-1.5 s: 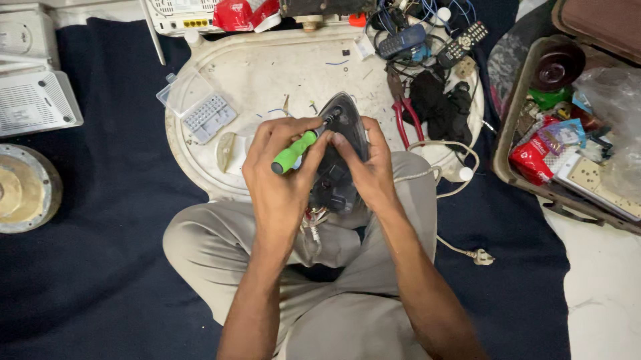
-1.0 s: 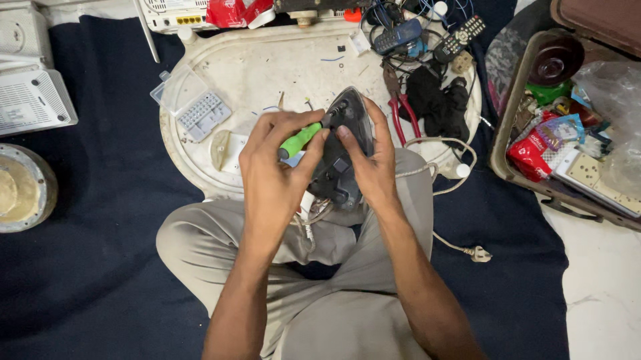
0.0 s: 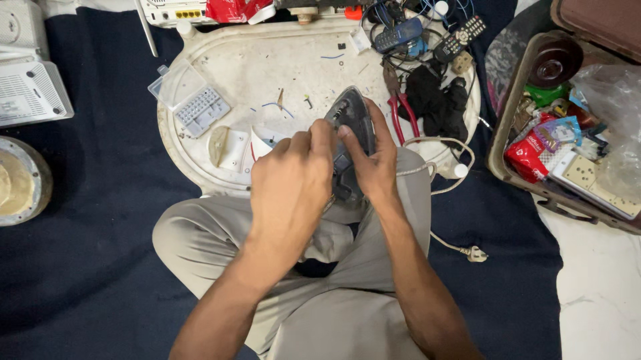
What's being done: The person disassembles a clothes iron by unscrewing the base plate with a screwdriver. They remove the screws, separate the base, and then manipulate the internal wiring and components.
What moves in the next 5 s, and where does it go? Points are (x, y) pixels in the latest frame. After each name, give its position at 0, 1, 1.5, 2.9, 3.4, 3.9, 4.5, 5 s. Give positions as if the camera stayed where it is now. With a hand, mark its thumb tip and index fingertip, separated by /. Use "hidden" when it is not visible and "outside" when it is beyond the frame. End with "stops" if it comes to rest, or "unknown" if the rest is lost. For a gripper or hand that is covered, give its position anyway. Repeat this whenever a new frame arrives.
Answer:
left hand: (327, 146)/(319, 144) (337, 134)/(318, 134) (337, 135)/(318, 135) (334, 137)/(319, 135) (333, 132)/(311, 129) (320, 141)/(314, 129) (336, 129)/(314, 130) (328, 134)/(305, 108)

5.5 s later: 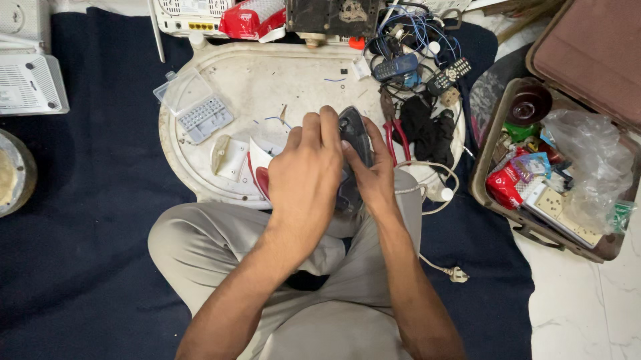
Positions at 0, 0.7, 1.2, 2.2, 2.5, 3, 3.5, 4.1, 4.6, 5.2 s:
green-handled screwdriver: hidden hidden hidden (338, 129) (337, 128) (334, 132) (338, 132) (334, 136) (295, 141) (281, 131)
left hand: (327, 145)/(322, 113) (324, 149)/(317, 120) (330, 148)/(324, 134) (334, 144)/(320, 145) (323, 152)/(317, 143) (334, 147)/(315, 144) (323, 148)/(320, 134) (330, 143)/(312, 150) (308, 133)/(295, 131) (286, 131)/(286, 131)
right hand: (344, 147)/(357, 119) (343, 145)/(358, 116) (343, 145)/(357, 117) (343, 146)/(357, 117) (342, 146)/(355, 118) (344, 146)/(360, 119) (343, 149)/(355, 122) (346, 145)/(357, 120) (348, 145)/(360, 121) (358, 145)/(366, 125)

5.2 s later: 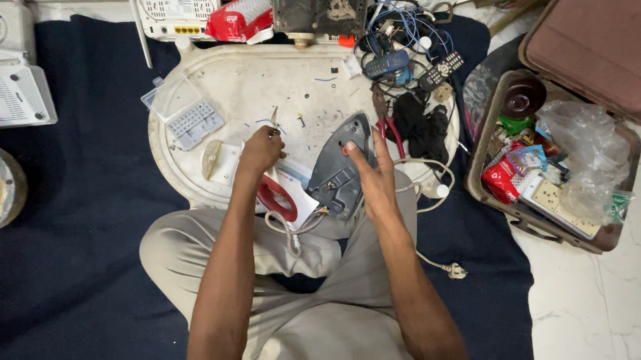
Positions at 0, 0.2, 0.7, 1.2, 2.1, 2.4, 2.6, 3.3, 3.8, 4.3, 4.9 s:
green-handled screwdriver: (273, 133) (273, 134) (271, 138) (270, 141) (259, 142) (283, 183) (301, 199) (307, 215) (305, 213) (320, 200) (320, 203)
grey iron base plate: (340, 167) (343, 167) (344, 171) (343, 177) (346, 175) (342, 167) (342, 167) (338, 157) (344, 141) (337, 141) (336, 138)
left hand: (278, 133)/(278, 133) (275, 127)/(279, 118) (262, 114)/(263, 115) (302, 115)/(307, 100) (268, 101)/(267, 101) (298, 150)/(299, 134) (317, 172)/(325, 153) (320, 213)/(317, 197) (316, 212)/(312, 194) (314, 221)/(311, 205) (312, 226)/(312, 209)
right hand: (349, 146)/(358, 125) (353, 147)/(362, 128) (354, 150)/(361, 133) (355, 154)/(371, 141) (354, 156)/(360, 143) (358, 154)/(353, 144) (356, 158)/(351, 147) (355, 154)/(345, 145) (371, 147)/(356, 135) (367, 143)/(338, 134) (348, 147)/(344, 132)

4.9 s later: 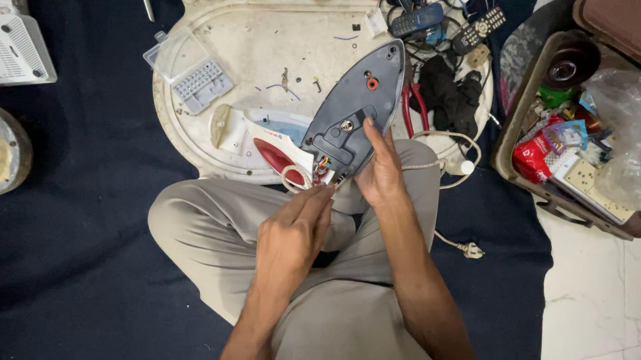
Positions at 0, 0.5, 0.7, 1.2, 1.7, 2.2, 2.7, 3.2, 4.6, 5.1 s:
green-handled screwdriver: (338, 183) (336, 184) (337, 183) (341, 183) (338, 183) (337, 182) (338, 183) (314, 202) (333, 184) (335, 183)
left hand: (328, 207)/(329, 190) (330, 205)/(330, 187) (331, 206)/(331, 188) (322, 218)/(335, 188) (318, 216)/(332, 188) (331, 199)/(328, 186) (335, 206)/(329, 195) (331, 197)/(311, 181) (334, 200)/(321, 198) (342, 197)/(327, 197)
right hand: (370, 121)/(366, 104) (368, 124)/(368, 104) (368, 124)/(367, 106) (369, 124)/(368, 108) (369, 124)/(369, 108) (366, 124)/(366, 107) (358, 126)/(362, 108) stops

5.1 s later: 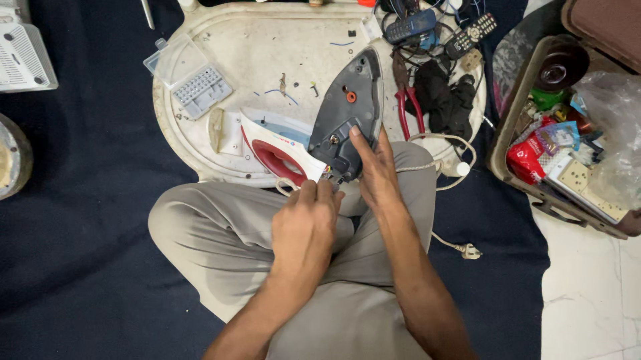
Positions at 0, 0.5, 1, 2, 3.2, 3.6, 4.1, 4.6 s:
left hand: (340, 199)/(325, 199) (327, 204)/(330, 192) (328, 201)/(326, 195) (334, 195)/(317, 188) (314, 186)/(313, 179) (314, 193)/(315, 179) (315, 183)/(317, 171) (317, 179)/(317, 170)

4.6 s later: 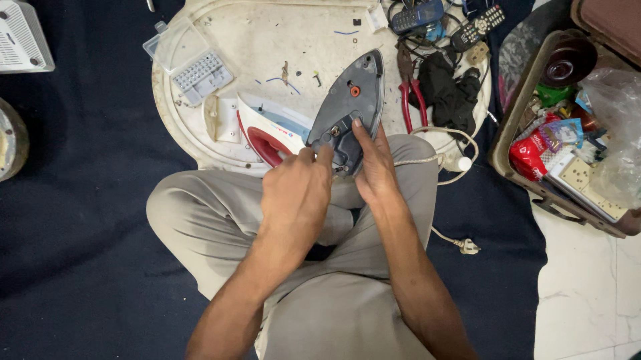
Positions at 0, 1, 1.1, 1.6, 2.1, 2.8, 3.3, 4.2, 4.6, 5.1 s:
left hand: (319, 172)/(319, 163) (325, 174)/(317, 167) (330, 177)/(315, 173) (336, 179)/(313, 162) (315, 170)/(317, 154) (322, 167)/(320, 160) (323, 168)/(322, 158) (325, 165)/(331, 154) (321, 166)/(323, 158) (322, 165)/(327, 153)
right hand: (357, 124)/(356, 110) (358, 125)/(357, 111) (358, 125)/(356, 111) (359, 127)/(357, 114) (357, 123)/(354, 112) (379, 121)/(356, 122) (377, 119)/(355, 118) stops

